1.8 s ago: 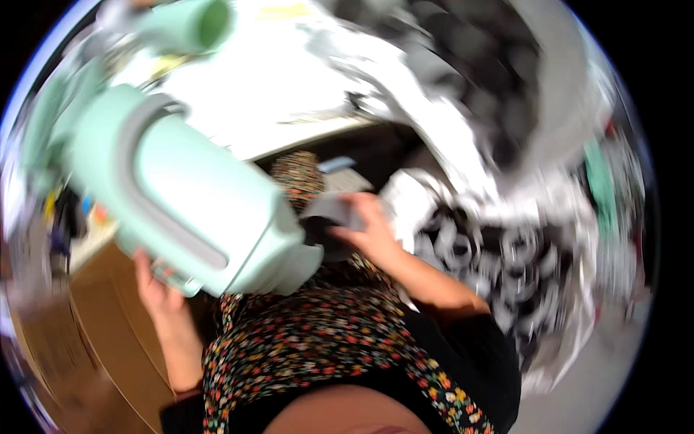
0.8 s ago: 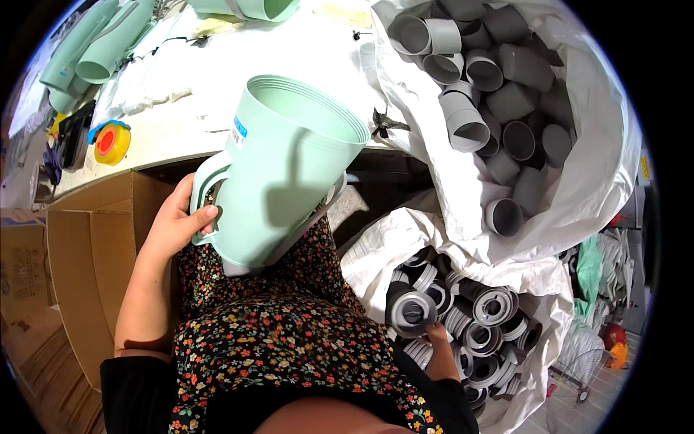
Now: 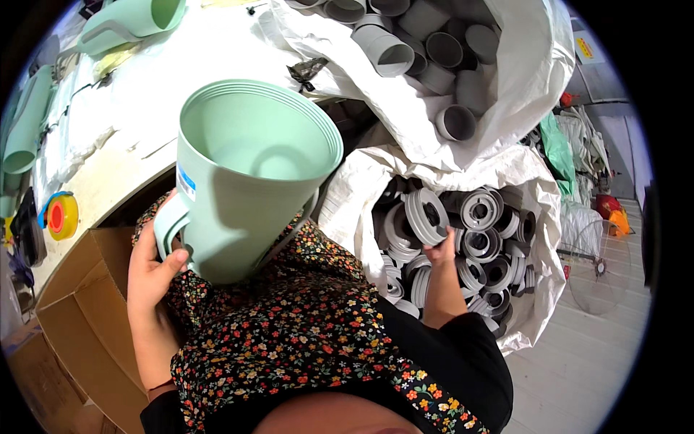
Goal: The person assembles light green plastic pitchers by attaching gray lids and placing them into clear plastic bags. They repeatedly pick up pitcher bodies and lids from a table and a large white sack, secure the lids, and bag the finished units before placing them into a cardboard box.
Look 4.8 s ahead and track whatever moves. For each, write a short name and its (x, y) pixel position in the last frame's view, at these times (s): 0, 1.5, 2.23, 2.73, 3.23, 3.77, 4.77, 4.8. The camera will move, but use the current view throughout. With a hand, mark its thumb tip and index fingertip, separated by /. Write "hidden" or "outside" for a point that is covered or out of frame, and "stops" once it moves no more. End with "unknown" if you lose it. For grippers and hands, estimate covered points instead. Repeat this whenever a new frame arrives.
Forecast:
light green pitcher body: (247, 184) (213, 230) (242, 201) (257, 206) (248, 204) (211, 227) (174, 267) (170, 269)
gray cup-shaped cap: hidden hidden (215, 298) (213, 291) (213, 293) (201, 292) (175, 288) (175, 288)
gray threaded ring lid: (426, 217) (297, 106) (269, 86) (290, 104) (279, 107) (257, 99) (283, 167) (273, 172)
left hand: (188, 248)/(176, 209) (224, 268)/(214, 225) (202, 233)/(192, 226) (216, 226)/(202, 216) (208, 225)/(196, 218) (260, 274)/(239, 236) (150, 207)/(158, 170) (155, 211)/(167, 170)
right hand: (447, 225)/(435, 221) (348, 155)/(324, 101) (339, 30)/(293, 9) (314, 91)/(273, 60) (331, 125)/(285, 98) (315, 134)/(283, 97) (203, 101)/(212, 121) (193, 111)/(204, 127)

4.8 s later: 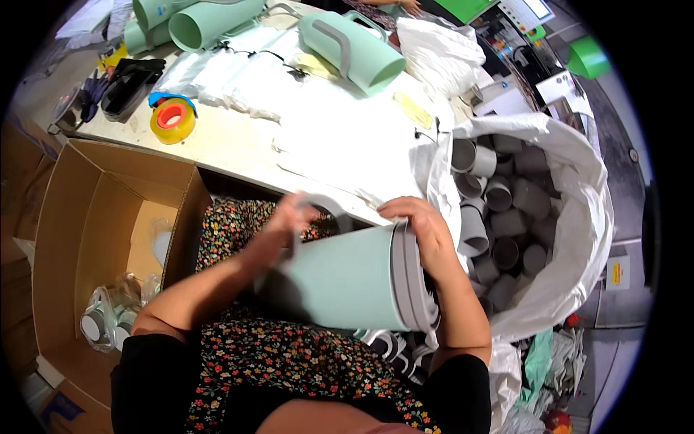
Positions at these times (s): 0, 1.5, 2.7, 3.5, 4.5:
light green pitcher body: (336, 278) (358, 268) (358, 268) (335, 232) (239, 172)
gray threaded ring lid: (413, 276) (420, 272) (420, 272) (389, 171) hidden
clear plastic bag: hidden (435, 212) (399, 133) (348, 217) (257, 174)
left hand: (297, 220)/(311, 199) (357, 199)/(365, 191) (338, 158)/(307, 93) (272, 280)/(266, 255) (305, 239)/(294, 185)
right hand: (417, 217)/(392, 218) (463, 282)/(453, 267) (459, 189)/(433, 184) (308, 315)/(306, 297) (250, 319)/(236, 317)

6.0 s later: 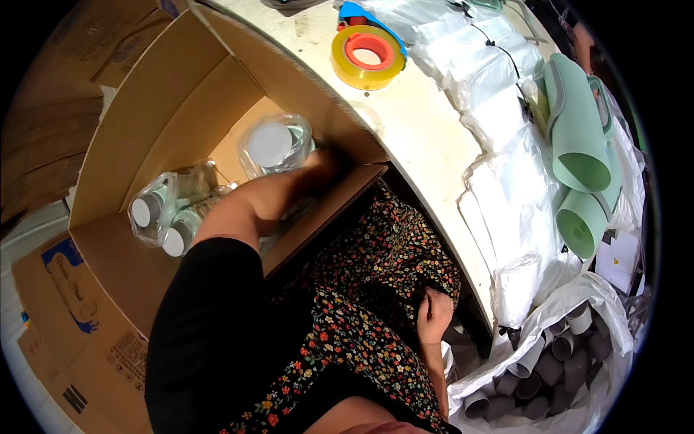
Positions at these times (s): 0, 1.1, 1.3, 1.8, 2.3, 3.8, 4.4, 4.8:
light green pitcher body: (575, 122) (575, 122) (575, 128) (456, 332) (408, 212) (494, 214) (437, 282) (446, 333)
gray cup-shaped cap: (527, 358) (527, 358) (527, 358) (527, 358) (520, 341) (392, 322) hidden hidden
gray threaded ring lid: hidden hidden hidden hidden hidden (413, 398) (398, 354) (407, 396)
left hand: (335, 173)/(333, 166) (313, 155)/(318, 145) (316, 154)/(323, 145) (435, 363)/(477, 347) (419, 227)/(418, 207) (441, 276)/(457, 258) (421, 328)/(425, 288) (429, 361)/(432, 334)
right hand: (427, 297)/(428, 289) (583, 185)/(572, 173) (603, 156)/(595, 149) (495, 365)/(487, 352) (526, 350)/(532, 344) (406, 332)/(408, 313) (389, 356)/(387, 365) (421, 406)/(416, 397)

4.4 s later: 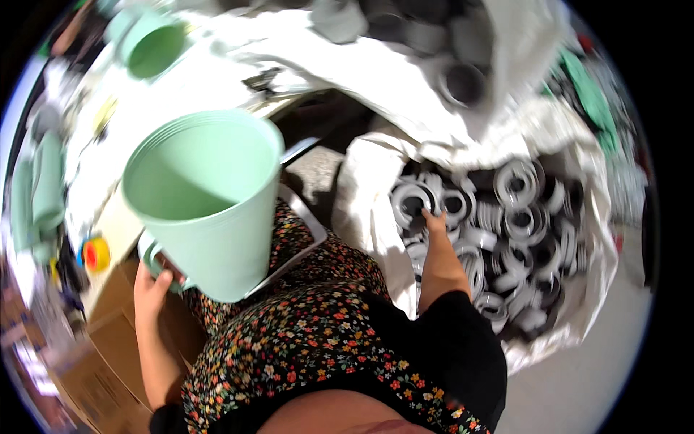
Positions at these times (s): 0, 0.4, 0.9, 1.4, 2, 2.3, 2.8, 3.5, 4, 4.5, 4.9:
light green pitcher body: (211, 206) (250, 198) (236, 225) (238, 221) (209, 213) (224, 226) (234, 225) (248, 233) (248, 233) (175, 192) (117, 343)
gray threaded ring lid: (413, 204) (445, 214) (167, 188) (167, 188) (106, 202) (155, 184) (128, 199) (164, 222) (164, 222) (106, 139) (57, 301)
clear plastic bag: hidden hidden hidden hidden hidden hidden (133, 144) (102, 183) (150, 219) (149, 199) (108, 372)
left hand: (168, 268)/(167, 248) (183, 268)/(183, 252) (207, 269)/(201, 246) (197, 249)/(198, 229) (260, 292)/(264, 264) (152, 235)/(150, 220) (145, 221)/(192, 185) (181, 164)/(172, 162) (136, 247)/(138, 257) (217, 273)/(184, 258) (123, 348)/(114, 342)
right hand: (423, 212)/(443, 213) (476, 190)/(467, 193) (286, 231)/(260, 148) (272, 196)/(242, 137) (168, 158)/(168, 129) (230, 220)/(209, 160) (173, 108)/(173, 102) (170, 145)/(180, 157) (330, 124)/(301, 118) (269, 279)/(263, 276) (173, 271)/(163, 262)

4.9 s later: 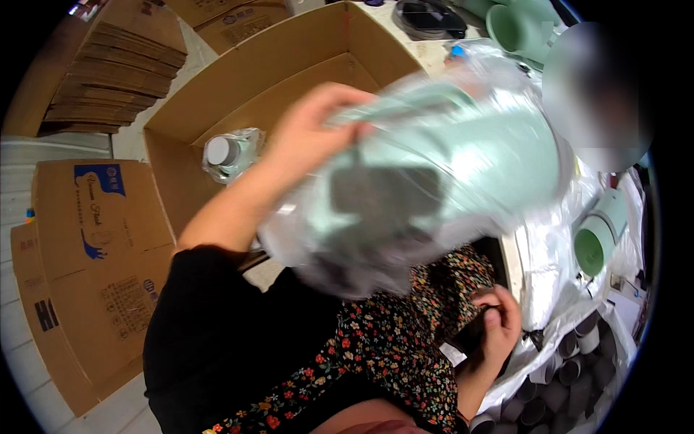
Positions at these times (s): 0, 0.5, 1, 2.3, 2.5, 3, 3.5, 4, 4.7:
light green pitcher body: (418, 174) (258, 170) (270, 156) hidden hidden hidden hidden hidden hidden
gray cup-shaped cap: hidden (237, 180) (257, 151) hidden hidden hidden hidden hidden hidden
clear plastic bag: (412, 179) (255, 174) (267, 158) hidden hidden hidden hidden hidden hidden
light green pitcher body: hidden hidden hidden hidden (580, 52) (580, 105) stops
light green pitcher body: (520, 27) (520, 27) (520, 27) (557, 57) (589, 127) (590, 181) stops
light green pitcher body: outside outside outside outside outside outside outside hidden (516, 257)
left hand: (367, 133)/(368, 106) (301, 175)/(301, 175) (319, 120)/(318, 115) (530, 10)/(528, 9) (562, 90)/(557, 85) (492, 13)/(489, 4) outside outside (445, 210)/(443, 215)
right hand: (481, 307)/(485, 281) (450, 306)/(451, 295) (463, 301)/(466, 291) (453, 294)/(459, 281) (450, 291)/(456, 278) (443, 294)/(448, 280) (448, 296)/(452, 284) (486, 270)/(484, 259) (468, 340)/(473, 325)

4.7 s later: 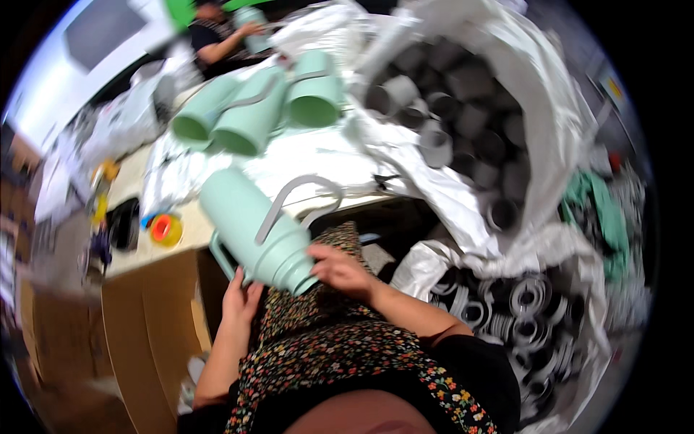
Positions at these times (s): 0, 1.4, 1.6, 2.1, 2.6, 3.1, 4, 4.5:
light green pitcher body: (255, 230) (325, 239) (332, 240) (374, 263) (323, 257) (312, 251) (294, 254) (308, 257)
gray cup-shaped cap: (435, 146) hidden hidden hidden (265, 300) (256, 307) hidden hidden
gray threaded ring lid: hidden (477, 368) (470, 369) (463, 277) (376, 223) (360, 205) (296, 190) (308, 200)
left hand: (235, 270)/(246, 268) (261, 255)/(261, 237) (277, 251)/(274, 233) (314, 298)/(317, 265) (300, 274)/(306, 246) (295, 280)/(291, 268) (265, 262)/(261, 256) (270, 264)/(269, 254)
right hand: (321, 274)/(314, 267) (452, 341)/(462, 334) (467, 375)/(474, 379) (465, 290)/(475, 273) (410, 274)/(410, 236) (409, 251)/(397, 214) (357, 213)/(340, 188) (386, 217)/(347, 192)

